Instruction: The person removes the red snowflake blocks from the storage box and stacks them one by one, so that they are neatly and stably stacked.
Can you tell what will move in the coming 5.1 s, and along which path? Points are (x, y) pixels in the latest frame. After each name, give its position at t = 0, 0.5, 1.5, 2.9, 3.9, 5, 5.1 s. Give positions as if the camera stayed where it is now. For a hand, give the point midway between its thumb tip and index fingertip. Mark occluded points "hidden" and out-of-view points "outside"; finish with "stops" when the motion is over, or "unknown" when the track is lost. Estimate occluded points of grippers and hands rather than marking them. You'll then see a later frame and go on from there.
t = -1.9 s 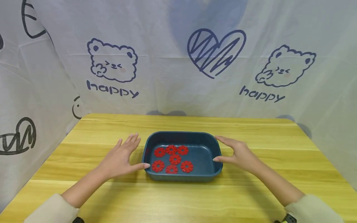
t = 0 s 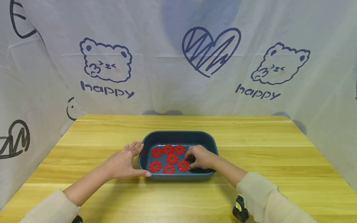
red snowflake block: (184, 165) (183, 165) (183, 165) (187, 160) (200, 149) (219, 147) (220, 147)
right hand: (185, 162) (185, 162) (186, 162) (187, 156) (201, 148) (220, 147) (221, 148)

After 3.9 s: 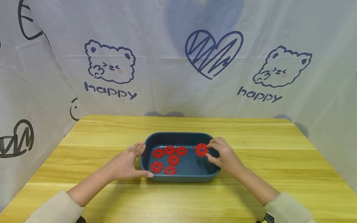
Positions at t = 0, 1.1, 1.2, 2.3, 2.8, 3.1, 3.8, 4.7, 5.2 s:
red snowflake block: (202, 150) (221, 149) (222, 148) (238, 158) (240, 164) (239, 166) stops
right hand: (203, 149) (222, 149) (223, 149) (238, 158) (239, 163) (238, 165) (237, 165) (232, 152) (224, 145)

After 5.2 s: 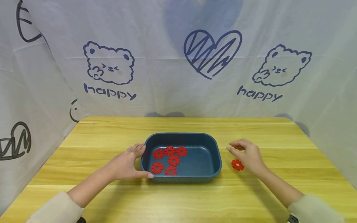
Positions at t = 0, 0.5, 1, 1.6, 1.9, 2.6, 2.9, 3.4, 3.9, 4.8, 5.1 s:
right hand: (224, 145) (214, 140) (204, 138) (191, 137) (186, 140) (182, 148) (183, 150) (184, 151) (185, 151) (186, 149) (186, 148)

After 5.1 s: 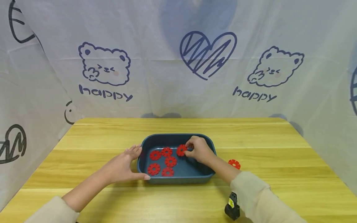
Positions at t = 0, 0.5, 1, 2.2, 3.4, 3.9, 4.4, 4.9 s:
red snowflake block: (182, 151) (183, 146) (185, 144) (197, 147) (215, 153) (222, 154) (228, 156) (233, 162)
right hand: (183, 149) (184, 145) (186, 145) (199, 148) (216, 153) (223, 155) (228, 157) (233, 162)

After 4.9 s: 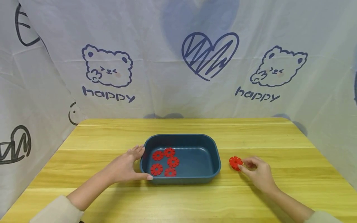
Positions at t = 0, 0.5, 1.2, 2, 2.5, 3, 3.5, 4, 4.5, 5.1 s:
right hand: (235, 162) (236, 163) (236, 164) (237, 164) (236, 164) (236, 164) (238, 161) (231, 146) (215, 142) (196, 142)

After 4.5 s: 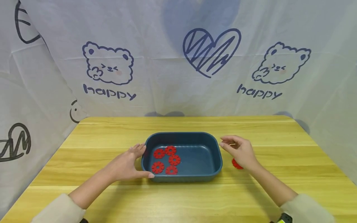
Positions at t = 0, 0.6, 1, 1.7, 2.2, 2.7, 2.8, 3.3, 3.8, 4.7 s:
red snowflake block: (175, 160) (175, 160) (175, 160) (175, 160) (174, 160) (175, 160) (176, 160) (179, 161) (183, 161) (192, 154)
right hand: (216, 140) (197, 139) (185, 142) (178, 156) (178, 159) (178, 158) (179, 158) (181, 158) (185, 157) (194, 152)

